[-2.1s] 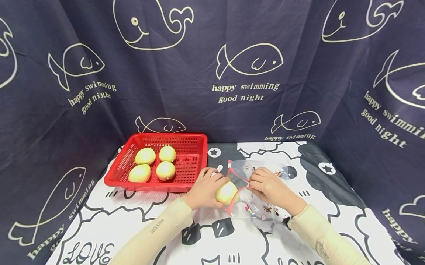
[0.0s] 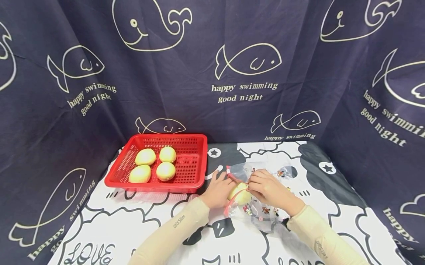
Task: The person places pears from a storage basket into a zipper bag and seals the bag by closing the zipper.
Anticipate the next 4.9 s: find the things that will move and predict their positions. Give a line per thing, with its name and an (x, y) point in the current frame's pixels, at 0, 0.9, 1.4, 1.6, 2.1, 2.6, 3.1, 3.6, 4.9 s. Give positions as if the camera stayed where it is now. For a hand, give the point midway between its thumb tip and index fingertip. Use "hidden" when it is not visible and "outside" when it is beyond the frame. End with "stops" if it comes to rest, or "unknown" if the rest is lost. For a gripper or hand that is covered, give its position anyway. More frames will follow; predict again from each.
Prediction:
left hand: (240, 194) (236, 192) (230, 189) (227, 187) (217, 181) (204, 172) (193, 168) (184, 162) (170, 166)

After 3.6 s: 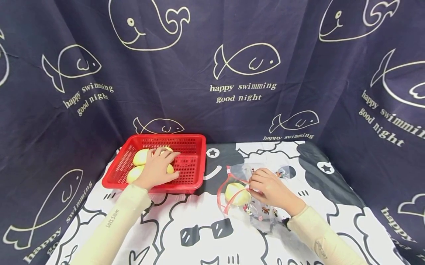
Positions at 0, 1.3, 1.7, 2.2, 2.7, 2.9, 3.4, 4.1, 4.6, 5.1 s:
yellow pear: (167, 172) (167, 172) (167, 172) (167, 172) (163, 173) (164, 174) (163, 174) (163, 169) (164, 165) (167, 162)
left hand: (182, 163) (168, 167) (165, 170) (163, 171) (166, 172) (169, 174) (171, 174) (168, 170) (167, 165) (171, 162)

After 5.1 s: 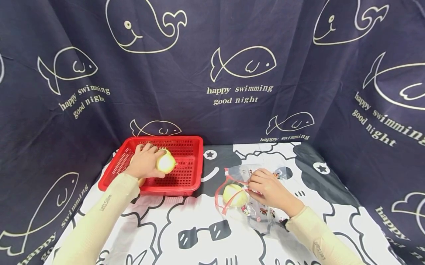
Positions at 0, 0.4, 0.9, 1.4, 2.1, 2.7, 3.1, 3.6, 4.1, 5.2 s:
yellow pear: (165, 163) (174, 163) (183, 166) (192, 172) (206, 181) (215, 188) (218, 193) (221, 195) (225, 193) (230, 194)
left hand: (168, 164) (177, 164) (187, 167) (197, 173) (210, 182) (218, 189) (222, 194) (225, 196) (230, 195) (235, 195)

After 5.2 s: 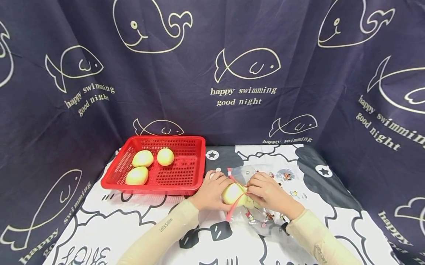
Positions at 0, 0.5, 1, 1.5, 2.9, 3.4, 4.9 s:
yellow pear: (232, 194) (234, 196) (236, 197) (238, 196) (238, 198) (239, 197) (242, 197)
right hand: (250, 194) (250, 194) (250, 195) (251, 196) (252, 196) (251, 196) (264, 203)

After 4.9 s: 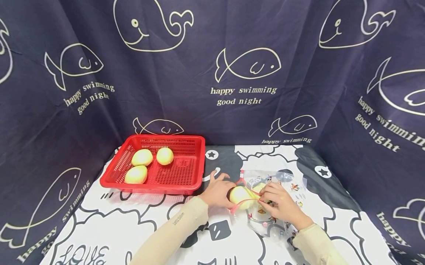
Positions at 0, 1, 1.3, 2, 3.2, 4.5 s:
yellow pear: (262, 192) (262, 192) (262, 192) (262, 192) (258, 190) (248, 181)
yellow pear: (242, 197) (244, 199) (243, 200) (243, 200) (243, 202) (249, 204)
clear zipper bag with red seal: (268, 201) (269, 201) (269, 201) (268, 201) (261, 197) (249, 194)
left hand: (240, 198) (243, 198) (240, 199) (236, 188) (233, 191) (216, 177)
right hand: (263, 203) (263, 202) (263, 202) (264, 201) (268, 197) (273, 189)

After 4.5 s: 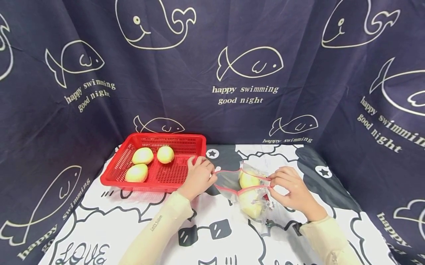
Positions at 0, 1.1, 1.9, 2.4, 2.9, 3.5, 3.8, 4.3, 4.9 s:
left hand: (217, 176) (211, 175) (192, 156) (179, 149) (172, 147) (168, 149) stops

